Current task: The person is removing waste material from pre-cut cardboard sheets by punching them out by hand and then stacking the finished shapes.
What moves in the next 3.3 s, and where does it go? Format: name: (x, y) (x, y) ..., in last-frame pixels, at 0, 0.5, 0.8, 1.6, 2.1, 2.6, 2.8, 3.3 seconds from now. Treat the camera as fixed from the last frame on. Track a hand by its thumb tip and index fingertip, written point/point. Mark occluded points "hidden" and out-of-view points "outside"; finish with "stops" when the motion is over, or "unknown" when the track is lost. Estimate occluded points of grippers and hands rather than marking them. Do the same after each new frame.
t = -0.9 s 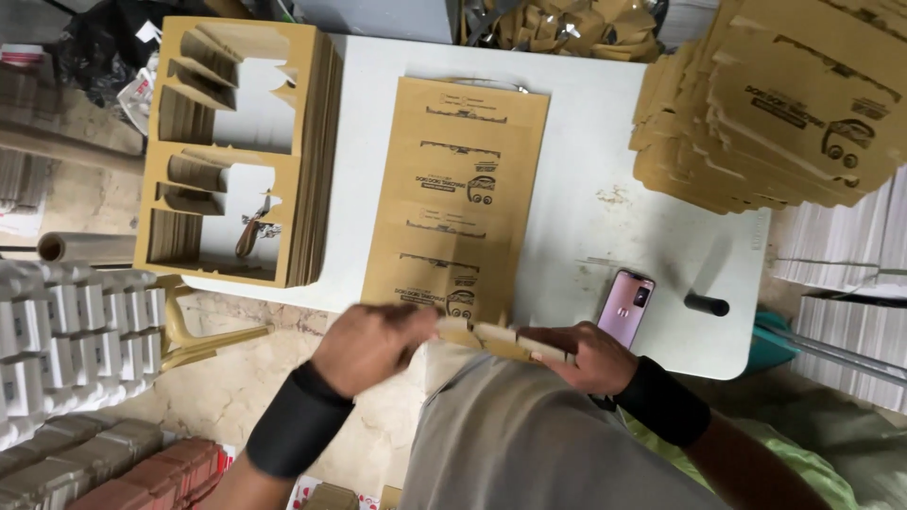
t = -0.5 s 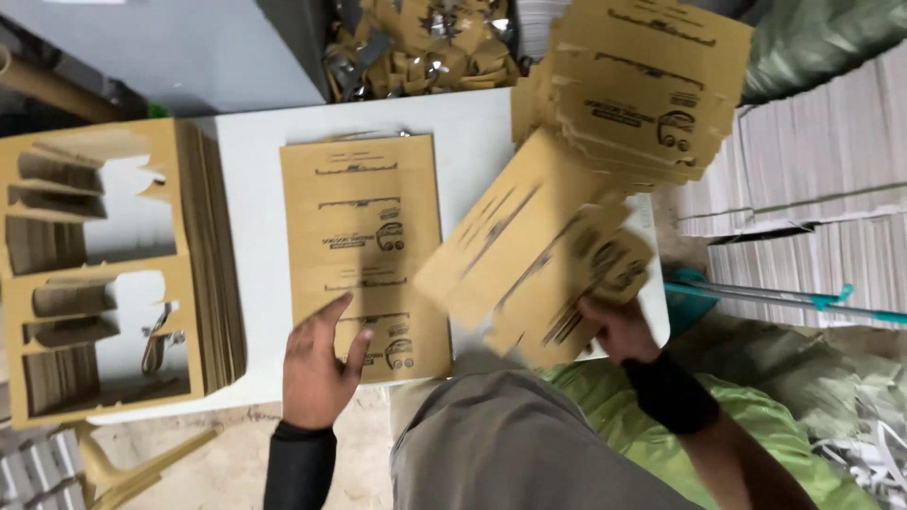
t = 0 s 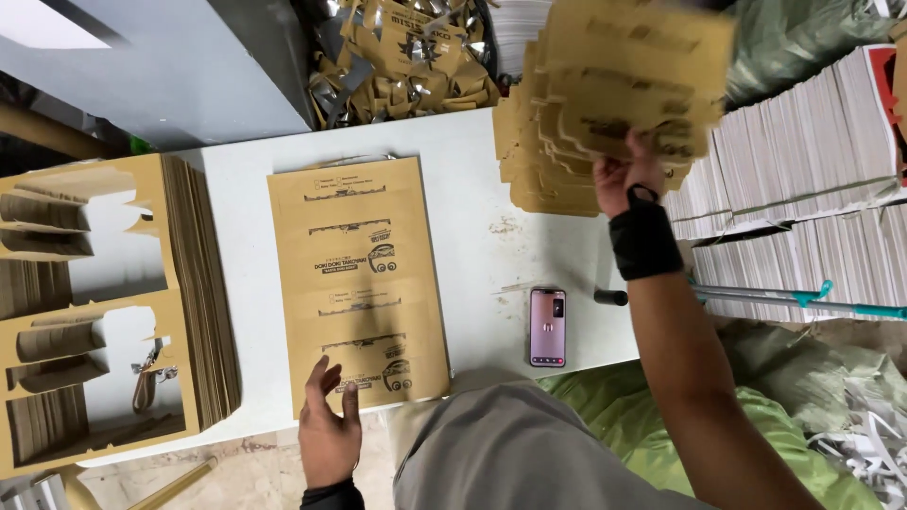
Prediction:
bunch of die-cut brown cardboard box blanks: (635, 78) (626, 89) (621, 102) stops
thin batch of printed rectangular cardboard sheets: (360, 283) (360, 283) (360, 283) (365, 286) (360, 287) (342, 293) stops
left hand: (353, 387)/(326, 360) (335, 393)/(321, 371) (315, 395)/(297, 382) (307, 377)/(305, 373) (308, 378)/(310, 377) (297, 371)/(299, 356) (292, 375)/(301, 358) (278, 393)/(289, 368)
right hand: (635, 126)/(631, 134) (641, 125)/(612, 144) (551, 301)/(551, 320) (436, 383)/(460, 365) (442, 373)/(468, 364) (459, 349)/(461, 355) (448, 340)/(446, 349) (409, 376)/(418, 356)

